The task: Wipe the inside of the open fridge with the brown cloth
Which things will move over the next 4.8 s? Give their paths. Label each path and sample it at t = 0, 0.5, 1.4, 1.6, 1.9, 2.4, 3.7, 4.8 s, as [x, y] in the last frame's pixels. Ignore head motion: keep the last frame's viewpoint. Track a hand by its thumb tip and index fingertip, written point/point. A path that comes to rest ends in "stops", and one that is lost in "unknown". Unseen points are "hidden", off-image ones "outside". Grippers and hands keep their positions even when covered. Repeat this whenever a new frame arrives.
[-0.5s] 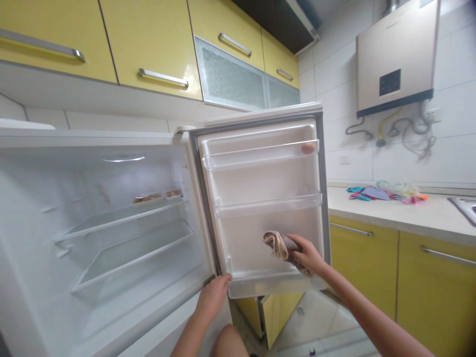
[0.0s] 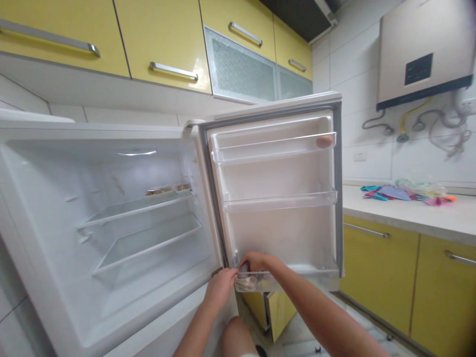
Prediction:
brown patterned cloth: [251, 279] [294, 279] [248, 250] [254, 228] [254, 248] [247, 227] [253, 224] [300, 221]
right hand: [252, 274]/[239, 271] [302, 278]/[284, 276] [253, 256]/[241, 248] [253, 244]/[241, 239] [253, 263]/[244, 258] [243, 237]/[236, 220] [244, 237]/[235, 225] [292, 227]/[303, 212]

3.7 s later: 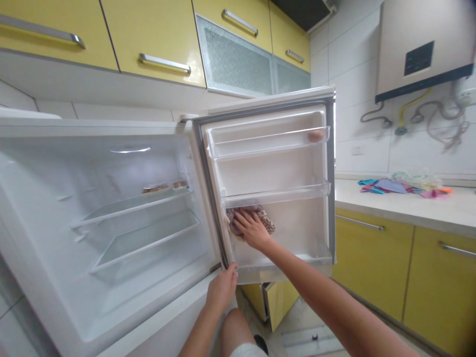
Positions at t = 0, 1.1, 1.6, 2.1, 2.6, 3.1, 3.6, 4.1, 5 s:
brown patterned cloth: [250, 220] [297, 216] [289, 216] [281, 215] [296, 237] [300, 219] [272, 217] [260, 242] [290, 230]
right hand: [241, 233]/[232, 221] [289, 222]/[300, 207] unknown

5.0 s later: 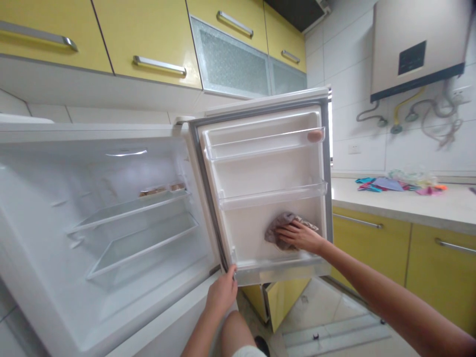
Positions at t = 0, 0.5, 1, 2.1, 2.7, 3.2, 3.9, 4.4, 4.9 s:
brown patterned cloth: [289, 231] [297, 237] hidden [317, 232] [316, 257] [316, 277] [278, 282] [239, 288] [234, 271]
left hand: [232, 281]/[236, 269] [233, 282]/[236, 269] [235, 279]/[236, 267] [232, 274]/[234, 265] [231, 275]/[234, 267] [233, 280]/[231, 264] [273, 276]/[278, 276] [241, 280]/[239, 280] [244, 279]/[229, 266]
right hand: [291, 241]/[279, 239] [300, 241]/[291, 233] unknown

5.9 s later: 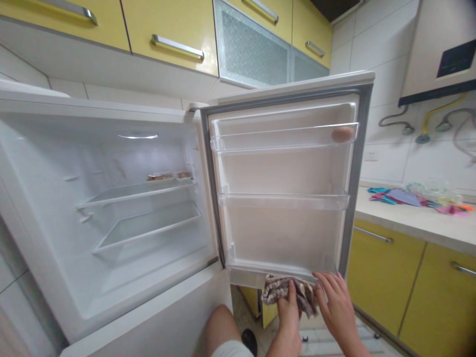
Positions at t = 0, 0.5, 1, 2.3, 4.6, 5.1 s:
brown patterned cloth: [236, 279] [238, 286] [277, 301] [226, 278] hidden [302, 308]
right hand: [316, 288]/[312, 278] [318, 292]/[312, 282] [331, 282]/[319, 276] [327, 279]/[320, 278] [328, 269]/[317, 270] [329, 273]/[318, 275]

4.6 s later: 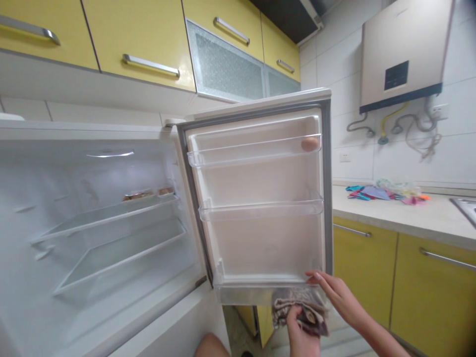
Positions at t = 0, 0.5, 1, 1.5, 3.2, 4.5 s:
brown patterned cloth: hidden [295, 321] [250, 272] [215, 234] hidden [302, 213]
right hand: [314, 275]/[305, 277] [315, 279]/[307, 282] [314, 280]/[307, 284] [313, 279]/[306, 284] [326, 219]/[321, 202] [333, 197]/[315, 196]

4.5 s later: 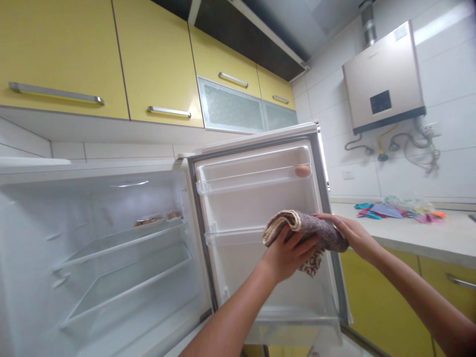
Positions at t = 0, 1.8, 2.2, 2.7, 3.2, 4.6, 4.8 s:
brown patterned cloth: [305, 236] hidden [249, 252] [311, 253] [243, 255] [297, 239] [292, 238]
right hand: [331, 220]/[316, 218] [321, 230]/[313, 223] [323, 231]/[313, 223] [335, 230]/[316, 223] [323, 257]/[321, 229] [309, 246]/[310, 216] [290, 243]/[279, 216]

